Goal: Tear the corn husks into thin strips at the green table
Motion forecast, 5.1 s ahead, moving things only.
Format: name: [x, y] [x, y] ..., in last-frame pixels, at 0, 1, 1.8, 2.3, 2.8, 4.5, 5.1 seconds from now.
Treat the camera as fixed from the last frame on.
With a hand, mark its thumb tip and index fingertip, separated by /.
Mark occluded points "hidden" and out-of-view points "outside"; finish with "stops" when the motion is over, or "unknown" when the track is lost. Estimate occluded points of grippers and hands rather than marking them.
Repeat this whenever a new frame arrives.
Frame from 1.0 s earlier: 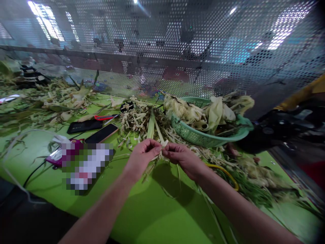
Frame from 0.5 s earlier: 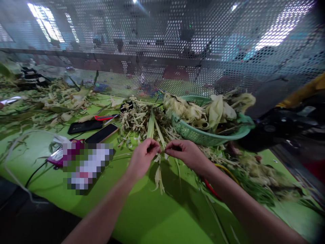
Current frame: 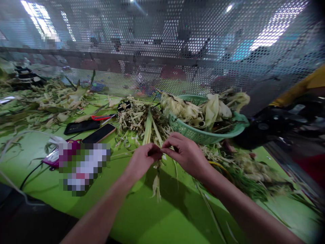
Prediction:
pale corn husk piece: [157, 176] [156, 170] [155, 170] [153, 167] [157, 167] [143, 150] [158, 147]
left hand: [162, 154]/[162, 155] [158, 147]/[157, 148] [159, 151]/[158, 146] [155, 148]/[157, 146] [159, 148]/[157, 146] unknown
right hand: [163, 149]/[164, 152] [165, 148]/[162, 149] [161, 151]/[160, 150] [160, 149]/[159, 148] [161, 148]/[161, 149] [143, 145]/[144, 139] [164, 144]/[163, 141]

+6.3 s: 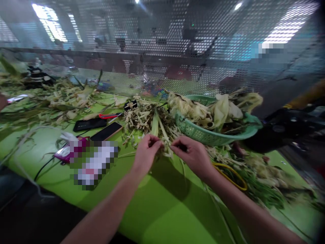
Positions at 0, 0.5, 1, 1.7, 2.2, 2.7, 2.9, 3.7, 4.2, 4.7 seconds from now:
pale corn husk piece: [166, 149] [163, 160] [168, 157] [173, 159] [174, 160] [174, 160] [170, 162] [171, 163] [170, 161] [171, 159]
left hand: [162, 142]/[160, 141] [170, 151]/[168, 149] [169, 150]/[168, 149] [168, 152]/[170, 151] [168, 148]/[168, 148] [167, 149]/[169, 148] [168, 148]/[168, 147] [166, 150]/[171, 148] [165, 149]/[169, 148] [168, 148]/[169, 150]

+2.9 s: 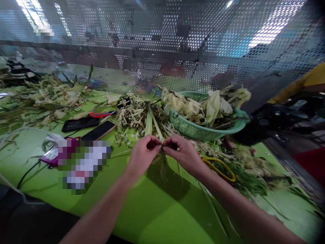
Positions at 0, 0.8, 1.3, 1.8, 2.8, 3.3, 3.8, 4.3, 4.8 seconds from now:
pale corn husk piece: [163, 160] [164, 161] [163, 158] [164, 156] [162, 144] [161, 144] [157, 157] [166, 145] [165, 144]
left hand: [160, 146]/[160, 145] [159, 148]/[163, 145] [158, 147]/[162, 146] [161, 146]/[162, 147] [159, 141]/[159, 142] [155, 137]/[155, 139] [159, 141]/[158, 143] [169, 149]/[163, 144] [164, 147]/[161, 148]
right hand: [164, 147]/[164, 147] [165, 147]/[164, 148] [167, 147]/[166, 147] [166, 145]/[166, 146] [167, 143]/[169, 145] [168, 142]/[170, 144] [164, 146]/[162, 146] [166, 144]/[169, 147] [165, 144]/[166, 145]

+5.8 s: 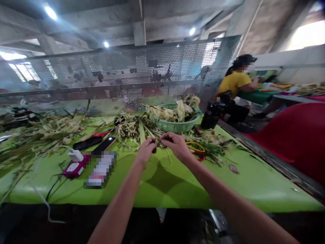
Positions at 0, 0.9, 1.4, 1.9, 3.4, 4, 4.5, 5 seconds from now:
pale corn husk piece: [158, 143] [155, 150] [154, 150] [149, 151] [151, 150] [152, 152] [151, 150] [157, 148]
red-handled scissors: [193, 152] [193, 152] [180, 147] [185, 143] [172, 159] [170, 160] [183, 155] [198, 169]
left hand: [157, 146]/[159, 144] [156, 149]/[155, 150] [153, 148]/[152, 149] [149, 148]/[149, 148] [151, 149]/[152, 149] [153, 149]/[153, 150] [148, 148]/[150, 145] [155, 151]/[154, 145]
right hand: [162, 142]/[161, 141] [187, 150]/[185, 145] [189, 153]/[184, 142] [185, 151]/[182, 141] [177, 165]/[173, 153] [174, 165]/[171, 154] [189, 158]/[186, 149] [165, 150]/[164, 148]

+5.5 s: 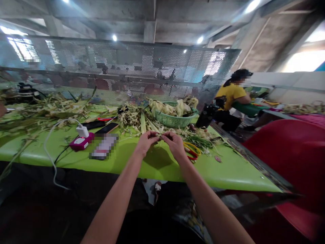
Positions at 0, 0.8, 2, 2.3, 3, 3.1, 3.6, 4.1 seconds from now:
red-handled scissors: [187, 150] [187, 150] [187, 150] [187, 150] [187, 150] [187, 150] [179, 144] [186, 142]
left hand: [161, 138]/[158, 134] [163, 142]/[164, 137] [163, 139]/[162, 140] [164, 140]/[162, 141] [163, 138]/[160, 140] [163, 137]/[160, 139] [158, 137]/[157, 135] [156, 134]/[156, 136]
right hand: [162, 136]/[162, 137] [165, 135]/[165, 139] [165, 135]/[167, 139] [165, 135]/[167, 139] [164, 136]/[164, 138] [168, 136]/[167, 137] [188, 151]/[185, 143] [185, 143]/[181, 137]

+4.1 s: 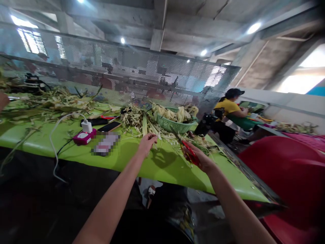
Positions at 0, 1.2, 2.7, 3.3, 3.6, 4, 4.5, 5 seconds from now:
red-handled scissors: [185, 146] [170, 148] stops
right hand: [184, 148]/[180, 142] [167, 153]/[166, 147] [167, 152]/[167, 146] [167, 152]/[165, 146] [167, 151]/[164, 147] stops

